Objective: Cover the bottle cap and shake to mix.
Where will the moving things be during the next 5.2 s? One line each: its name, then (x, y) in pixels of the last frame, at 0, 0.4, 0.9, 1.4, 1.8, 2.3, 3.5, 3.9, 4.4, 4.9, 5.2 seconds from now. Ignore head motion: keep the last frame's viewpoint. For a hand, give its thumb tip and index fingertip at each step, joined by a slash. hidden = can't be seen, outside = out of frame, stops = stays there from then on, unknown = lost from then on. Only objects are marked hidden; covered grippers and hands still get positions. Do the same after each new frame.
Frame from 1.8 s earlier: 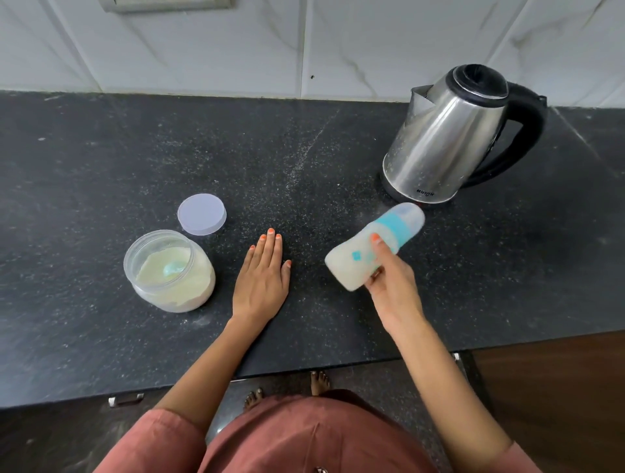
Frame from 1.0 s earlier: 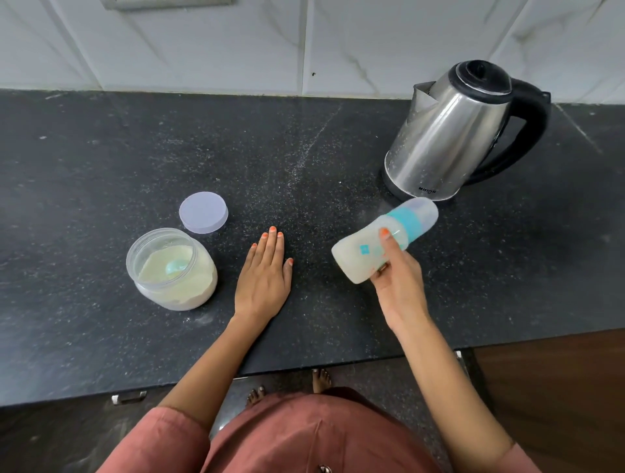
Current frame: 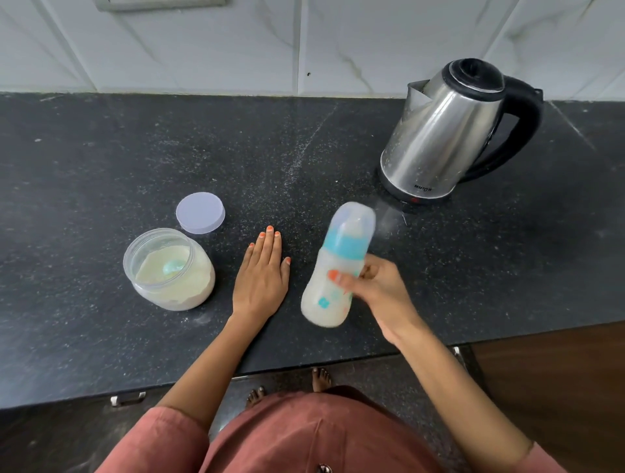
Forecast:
baby bottle with blue collar: (338, 265) (345, 259) (379, 229) (340, 271) (342, 277) (365, 252) (385, 229) (380, 237) (341, 263) (363, 247) (345, 273)
right hand: (328, 275)/(328, 256) (335, 265)/(336, 250) (372, 226)/(371, 219) (329, 276)/(331, 262) (324, 287)/(331, 270) (359, 247)/(359, 240) (380, 223)/(378, 216) (375, 230)/(373, 224) (331, 270)/(333, 255) (358, 247)/(355, 237) (343, 280)/(336, 265)

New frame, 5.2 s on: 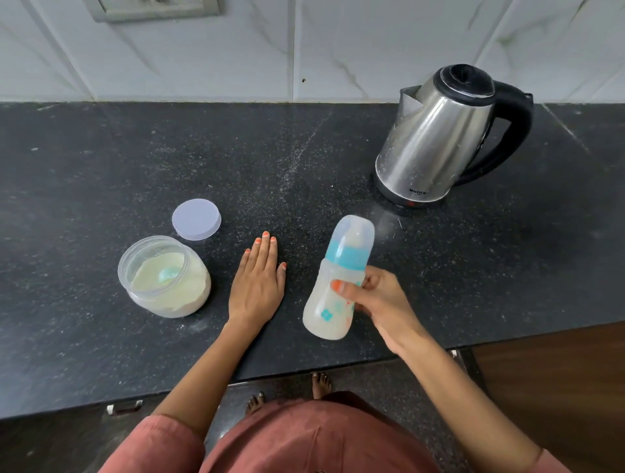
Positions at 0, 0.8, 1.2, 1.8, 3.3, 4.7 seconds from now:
baby bottle with blue collar: (339, 278) (354, 255) (363, 250) (345, 265) (368, 247) (387, 230)
right hand: (337, 285)/(330, 270) (352, 256)/(347, 244) (356, 247)/(356, 238) (341, 266)/(337, 254) (378, 237)/(363, 226) (389, 225)/(379, 216)

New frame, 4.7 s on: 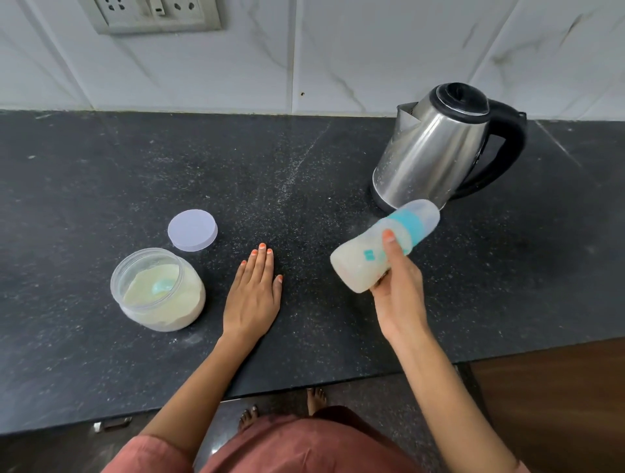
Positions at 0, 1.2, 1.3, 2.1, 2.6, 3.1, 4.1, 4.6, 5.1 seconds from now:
baby bottle with blue collar: (384, 246) (332, 289) (349, 273) (369, 255) (336, 288) (350, 280) (330, 292) (369, 254) (325, 283)
right hand: (386, 240)/(376, 231) (322, 291)/(324, 280) (342, 274)/(341, 263) (369, 249)/(359, 240) (326, 287)/(326, 277) (345, 278)/(342, 269) (314, 308)/(320, 285) (364, 250)/(361, 242) (309, 290)/(314, 276)

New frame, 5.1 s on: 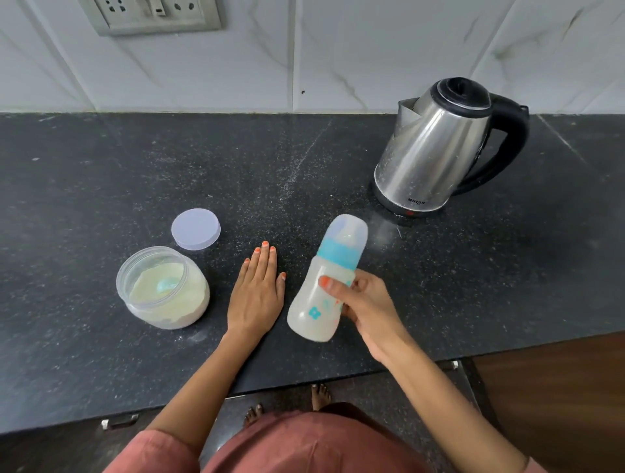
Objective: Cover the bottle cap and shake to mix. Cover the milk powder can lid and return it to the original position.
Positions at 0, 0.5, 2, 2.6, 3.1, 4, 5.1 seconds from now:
baby bottle with blue collar: (328, 279) (348, 261) (369, 255) (360, 259) (338, 239) (291, 170) (289, 170)
right hand: (313, 286)/(317, 272) (344, 254)/(340, 247) (373, 243)/(364, 237) (356, 258)/(352, 247) (322, 249)/(333, 230) (283, 185)/(289, 162) (301, 217)/(295, 207)

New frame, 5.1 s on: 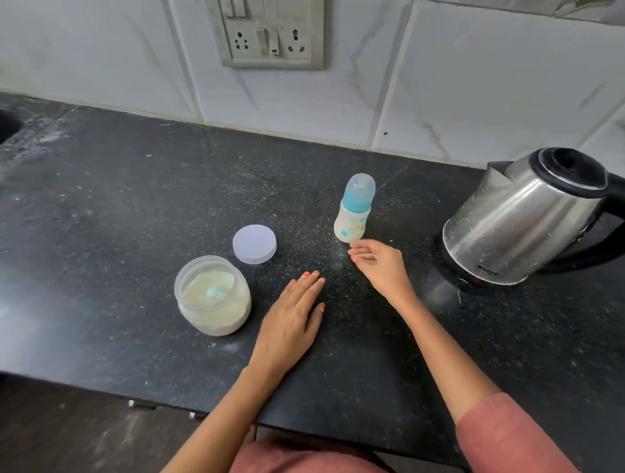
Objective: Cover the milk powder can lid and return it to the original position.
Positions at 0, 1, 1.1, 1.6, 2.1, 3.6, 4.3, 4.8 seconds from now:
round lavender lid: (254, 243) (252, 243) (253, 240) (224, 251) (201, 282) stops
left hand: (323, 303)/(322, 282) (206, 333)/(211, 258) (208, 333)/(212, 256) (210, 326)/(214, 261) (210, 332)/(206, 262) (206, 328)/(209, 259) stops
right hand: (355, 256)/(351, 245) (235, 262)/(247, 221) (236, 259)/(248, 218) (192, 273)/(216, 217) (179, 306)/(184, 243) (176, 306)/(186, 244) (189, 319)/(168, 257) (190, 315)/(173, 251)

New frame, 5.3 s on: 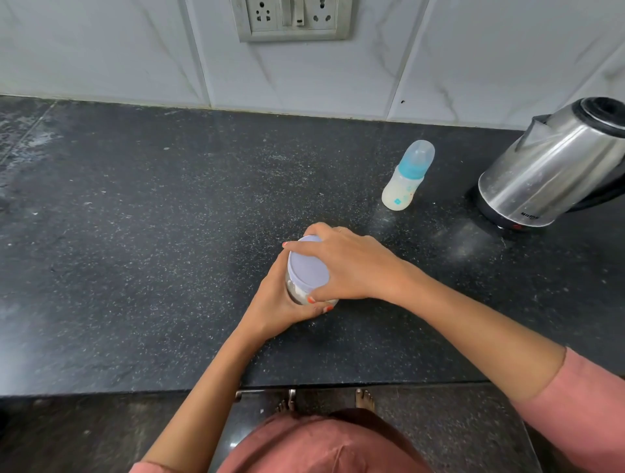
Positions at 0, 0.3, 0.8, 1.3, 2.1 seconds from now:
clear milk powder jar: (312, 276) (313, 275) (317, 276) (314, 261) (310, 183)
round lavender lid: (315, 262) (316, 262) (318, 261) (315, 246) (310, 164)
left hand: (335, 304)/(314, 244) (333, 306)/(315, 245) (336, 314)/(304, 238) (324, 296)/(300, 235) (318, 202)/(296, 162)
right hand: (306, 292)/(280, 238) (301, 286)/(286, 236) (333, 316)/(335, 244) (313, 298)/(327, 239) (311, 206)/(322, 166)

